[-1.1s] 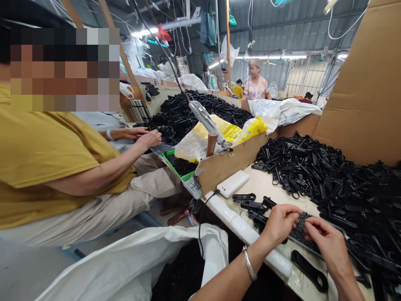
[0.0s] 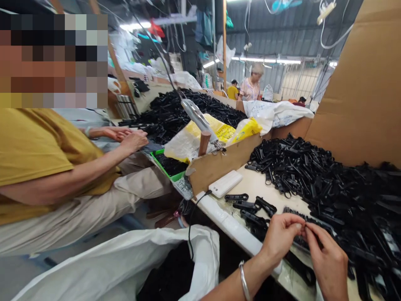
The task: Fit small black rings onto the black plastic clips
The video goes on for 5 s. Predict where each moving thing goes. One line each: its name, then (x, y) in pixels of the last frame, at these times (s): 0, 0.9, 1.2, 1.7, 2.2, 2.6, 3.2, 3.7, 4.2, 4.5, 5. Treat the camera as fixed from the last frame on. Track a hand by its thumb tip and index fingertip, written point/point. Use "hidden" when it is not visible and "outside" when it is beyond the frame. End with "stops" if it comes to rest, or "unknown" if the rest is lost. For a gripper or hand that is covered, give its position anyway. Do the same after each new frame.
small black ring piece: (305, 225) (308, 229) (307, 231) (308, 236) (309, 245) (307, 242) (318, 264) (313, 268) hidden hidden hidden
left hand: (303, 225)/(306, 223) (312, 238)/(308, 228) (310, 237)/(308, 228) (305, 237)/(311, 234) (303, 242)/(315, 239) (304, 243)/(315, 242) (295, 260)/(304, 257) (293, 262)/(298, 261) (292, 261)/(298, 263) (293, 262)/(300, 263) (292, 264)/(301, 260)
right hand: (309, 228)/(303, 223) (310, 236)/(312, 232) (309, 237)/(308, 235) (314, 241)/(307, 238) (313, 246)/(307, 248) (312, 245)/(307, 247) (322, 268)/(319, 271) (317, 274)/(313, 275) (314, 271)/(313, 282) (311, 271)/(309, 280) (305, 268)/(301, 262)

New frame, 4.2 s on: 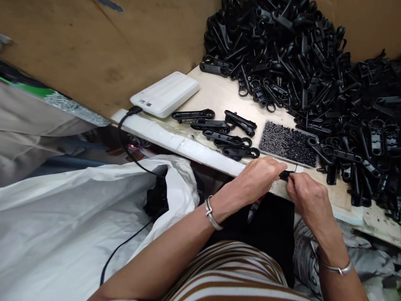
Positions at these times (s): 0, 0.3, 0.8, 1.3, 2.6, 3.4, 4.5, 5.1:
left hand: (274, 174)/(279, 175) (274, 175)/(281, 175) (273, 177)/(283, 173) (270, 168)/(268, 173) (266, 171)/(273, 164) (277, 177)/(273, 170) (278, 169)/(277, 170) (261, 163)/(266, 170)
right hand: (294, 180)/(291, 187) (291, 180)/(288, 186) (286, 178)/(282, 175) (285, 176)/(285, 179) (303, 183)/(304, 182) (305, 185)/(306, 184) (305, 184)/(305, 182) (307, 184)/(310, 183)

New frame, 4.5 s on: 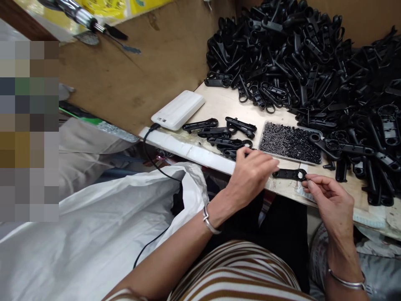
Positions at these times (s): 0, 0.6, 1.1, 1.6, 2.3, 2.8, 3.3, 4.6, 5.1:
left hand: (277, 167)/(277, 169) (262, 163)/(268, 169) (275, 170)/(276, 177) (271, 163)/(277, 169) (295, 173)/(285, 170) (295, 177)/(286, 174) (293, 178)/(295, 180) (277, 179)/(277, 186) (276, 177)/(277, 185)
right hand: (308, 181)/(309, 180) (309, 181)/(314, 180) (253, 151)/(245, 162) (280, 173)/(285, 169) (293, 177)/(296, 174) (294, 176)/(294, 173) (298, 178)/(294, 176) (299, 182)/(297, 186) (299, 181)/(296, 185)

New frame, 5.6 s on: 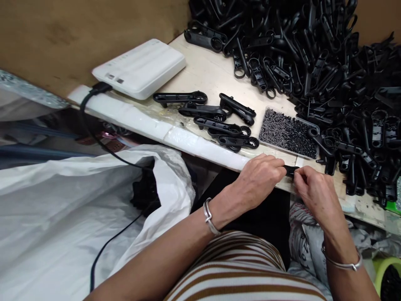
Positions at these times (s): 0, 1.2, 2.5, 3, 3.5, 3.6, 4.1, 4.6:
black plastic clip with loop end: (238, 141) (238, 141) (238, 141) (243, 141) (275, 150) (288, 159) (298, 169) (297, 173)
left hand: (280, 173)/(276, 180) (301, 186)/(301, 188) (227, 124)/(232, 125) (242, 143)/(237, 147) (258, 149)/(260, 159) (274, 158)/(276, 169) (293, 175)/(290, 183) (291, 176)/(288, 186)
right hand: (299, 174)/(297, 184) (310, 176)/(315, 164) outside unknown

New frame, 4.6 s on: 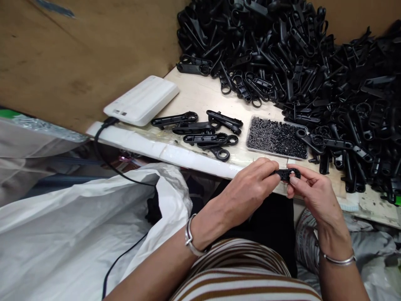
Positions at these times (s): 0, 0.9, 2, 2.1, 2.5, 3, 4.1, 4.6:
black plastic clip with loop end: (285, 175) (282, 171) (272, 172) stops
left hand: (274, 178)/(275, 188) (272, 173)/(274, 183) (261, 141)/(261, 149) (261, 140)/(261, 149) (262, 135)/(266, 143) (254, 139)/(264, 141) (260, 145)/(263, 140) (274, 153)/(271, 143)
right hand: (290, 177)/(286, 166) (288, 174)/(286, 166) (288, 143)/(287, 146) (290, 142)/(288, 147) (293, 139)/(290, 143) (286, 123)/(282, 125) (284, 139)/(282, 142) (283, 154)/(282, 151)

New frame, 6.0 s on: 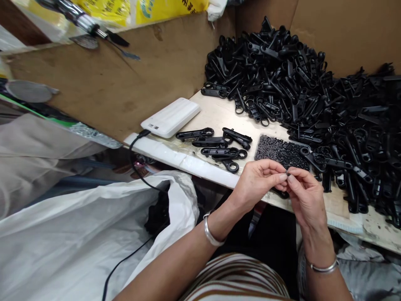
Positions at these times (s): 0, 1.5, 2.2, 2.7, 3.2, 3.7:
small black ring piece: (287, 173) (288, 180) (297, 193) (289, 192) hidden hidden
left hand: (295, 177)/(286, 174) (284, 180)/(292, 184) (274, 186)/(277, 189) stops
right hand: (289, 177)/(291, 173) (292, 183)/(284, 181) (302, 196)/(299, 199) (293, 194)/(289, 198) (291, 194)/(287, 200) (291, 193)/(292, 205)

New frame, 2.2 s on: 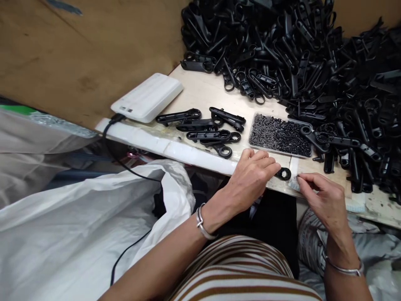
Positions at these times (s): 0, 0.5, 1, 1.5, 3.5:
small black ring piece: (297, 176) (288, 175) hidden hidden hidden
left hand: (271, 170)/(275, 173) (275, 174)/(277, 175) (275, 174)/(277, 175) (273, 173)/(275, 176) (225, 129)/(226, 133)
right hand: (302, 179)/(299, 182) (292, 178)/(288, 181) (290, 178)/(286, 184) (290, 176)/(291, 189) outside

